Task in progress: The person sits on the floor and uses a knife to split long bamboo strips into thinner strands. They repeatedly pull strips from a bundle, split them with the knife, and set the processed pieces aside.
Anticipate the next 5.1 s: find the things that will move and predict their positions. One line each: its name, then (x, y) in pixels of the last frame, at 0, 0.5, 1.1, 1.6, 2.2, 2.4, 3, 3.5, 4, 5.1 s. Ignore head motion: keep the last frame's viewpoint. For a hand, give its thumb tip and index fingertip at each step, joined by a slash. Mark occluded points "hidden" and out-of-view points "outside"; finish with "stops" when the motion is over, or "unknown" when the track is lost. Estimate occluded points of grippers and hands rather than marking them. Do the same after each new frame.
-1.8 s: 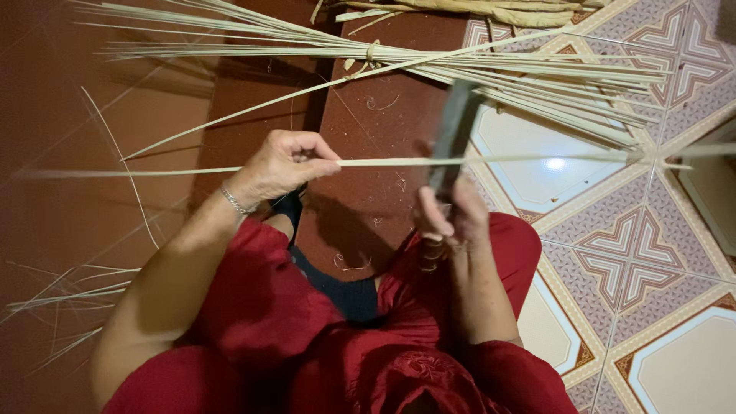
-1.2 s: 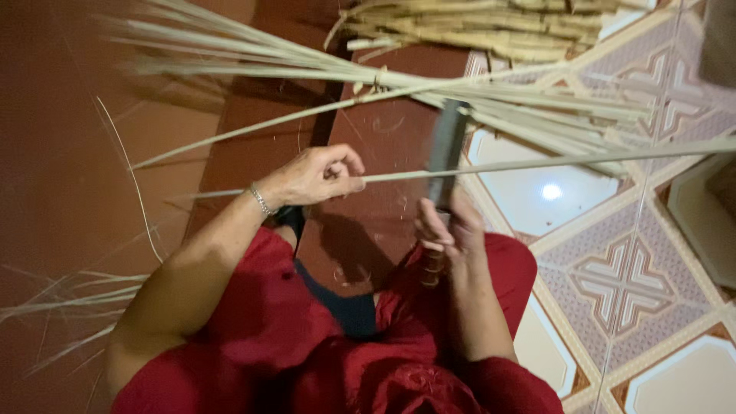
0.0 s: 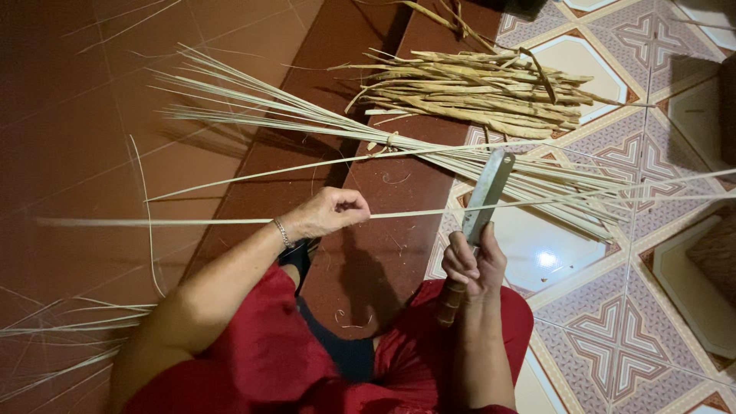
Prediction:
knife with wooden handle: (473, 233) (409, 247) (447, 234) (426, 236) (400, 244) (400, 237) (370, 233) (360, 236) (376, 281) (461, 243)
long bamboo strip: (397, 214) (424, 226) (428, 214) (445, 215) (442, 222) (441, 209) (421, 172) (320, 190) (304, 171) (333, 197)
left hand: (366, 219)/(366, 220) (392, 227)/(388, 228) (369, 216)/(367, 217) (377, 219)/(368, 214) (378, 228)/(373, 206) (378, 219)/(366, 174) (413, 185)/(404, 179) (336, 97)/(354, 109) (287, 102)/(300, 114) (334, 206)/(337, 197)
right hand: (492, 222)/(465, 204) (425, 235)/(398, 232) (460, 226)/(428, 202) (447, 224)/(418, 233) (417, 234)/(390, 221) (414, 225)/(391, 219) (368, 216)/(361, 223) (331, 180)/(327, 171) (345, 237)/(350, 227) (469, 236)/(452, 220)

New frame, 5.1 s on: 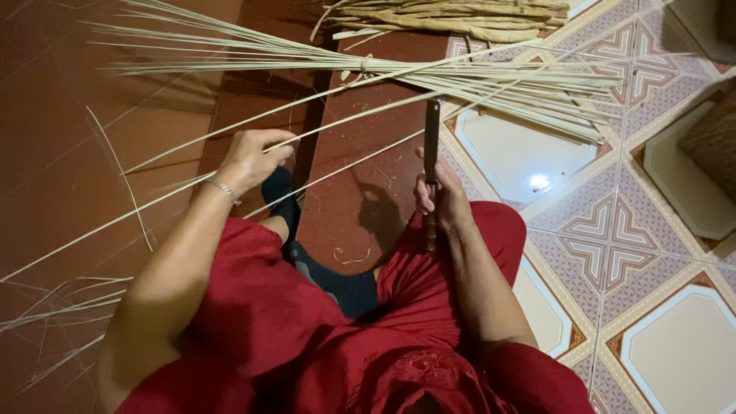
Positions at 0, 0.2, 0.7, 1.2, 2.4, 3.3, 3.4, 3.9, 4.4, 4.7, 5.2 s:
knife with wooden handle: (431, 173) (432, 170) (425, 167) (421, 163) (397, 169) (495, 154) (496, 153) (342, 163) (378, 141) (356, 167) (361, 182)
long bamboo strip: (287, 140) (299, 142) (333, 142) (364, 128) (190, 164) (250, 180) (250, 175) (267, 178) (213, 181) (193, 182) (194, 185)
split-off bamboo strand: (345, 168) (345, 168) (367, 128) (374, 113) (250, 209) (313, 187) stops
left hand: (290, 151)/(293, 141) (289, 146)/(290, 144) (321, 156)/(319, 158) (370, 138)/(365, 121) (168, 176)/(176, 174) (164, 195)/(167, 196) (163, 191)/(164, 191) (305, 148)/(309, 134) (303, 147)/(311, 142) (326, 149)/(321, 150) (326, 165)/(324, 162)
right hand: (438, 163)/(420, 149) (439, 160)/(422, 147) (434, 155)/(415, 146) (430, 150)/(412, 139) (404, 150)/(378, 155) (518, 144)/(494, 124) (517, 142)/(493, 125) (352, 150)/(325, 140) (393, 136)/(368, 103) (372, 161)/(336, 139) (381, 172)/(334, 160)

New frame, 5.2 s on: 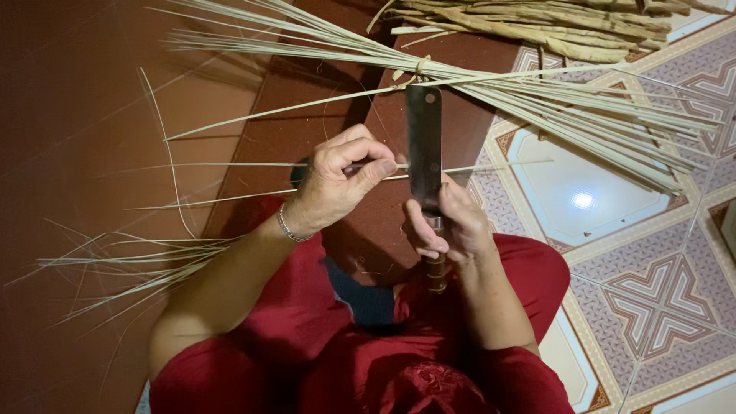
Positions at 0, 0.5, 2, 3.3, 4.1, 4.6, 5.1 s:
long bamboo strip: (265, 164) (261, 166) (254, 181) (253, 179) (251, 188) (261, 181) (262, 181)
left hand: (394, 166)/(392, 162) (396, 168)/(393, 164) (397, 170)/(397, 170) (397, 169)/(395, 169) (398, 172)/(394, 173) (396, 166)/(393, 166) (399, 172)/(380, 176)

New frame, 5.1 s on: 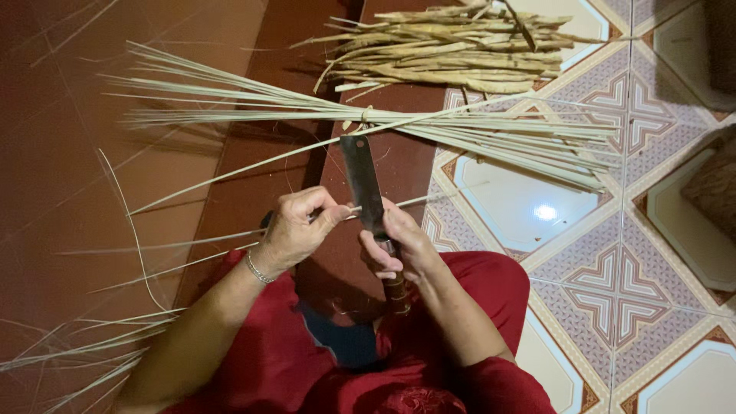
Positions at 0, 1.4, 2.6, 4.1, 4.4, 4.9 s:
long bamboo strip: (219, 238) (200, 251) (213, 252) (351, 201) (201, 289) (177, 276)
left hand: (349, 209)/(332, 215) (356, 208)/(346, 215) (344, 208)/(342, 211) (345, 200)/(334, 186) (358, 216)/(373, 186) (354, 215)/(361, 205)
right hand: (391, 212)/(351, 205) (394, 206)/(354, 207) (391, 205)/(359, 210) (380, 202)/(362, 204) (384, 202)/(364, 204) (372, 203)/(359, 210)

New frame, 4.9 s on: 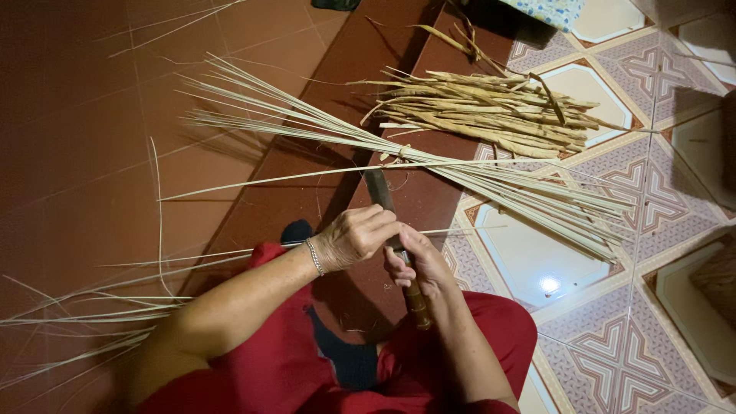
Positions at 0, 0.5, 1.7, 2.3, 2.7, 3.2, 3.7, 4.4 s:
knife with wooden handle: (397, 247) (403, 246) (411, 247) (410, 236) (400, 241) (405, 238) (431, 229) (473, 222)
long bamboo strip: (219, 261) (203, 281) (270, 244) (386, 220) (249, 263) (262, 257) (352, 218) (350, 194)
left hand: (387, 235)/(396, 226) (398, 223)/(391, 220) (388, 228)/(382, 234) (388, 219)/(379, 223) (406, 215)/(383, 234) (381, 217)/(379, 233) (365, 212)/(364, 224) (289, 194)/(288, 207)
right hand: (404, 228)/(389, 232) (410, 226)/(398, 234) (425, 233)/(390, 226) (418, 228)/(403, 228) (406, 226)/(390, 229) (410, 224)/(393, 221) (438, 214)/(420, 213) (486, 202)/(473, 209)

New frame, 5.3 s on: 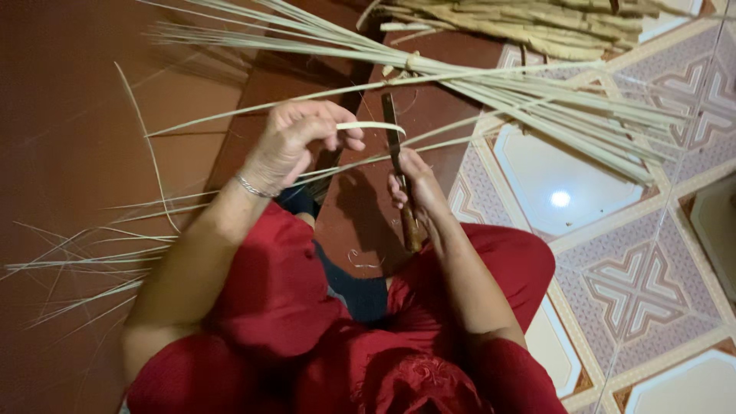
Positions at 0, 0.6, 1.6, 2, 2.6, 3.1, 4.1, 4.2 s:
knife with wooden handle: (399, 173) (403, 180) (445, 153) (492, 152) (412, 165) (396, 194) (476, 154) (488, 153)
long bamboo strip: (397, 130) (420, 148) (372, 134) (367, 139) (399, 135) (421, 147) (362, 149) (358, 148)
left hand: (330, 123)/(336, 137) (422, 157)/(418, 148) (297, 117)/(317, 121) (205, 137)/(225, 139) (243, 111)/(267, 111) (417, 154)/(394, 117) (196, 147)/(220, 151) (168, 153)/(194, 154)
right hand: (403, 154)/(392, 152) (403, 157)/(393, 165) (451, 137)/(443, 148) (510, 129)/(493, 135) (420, 146)/(408, 162) (396, 158)/(389, 169) (488, 133)/(472, 142) (504, 133)/(485, 141)

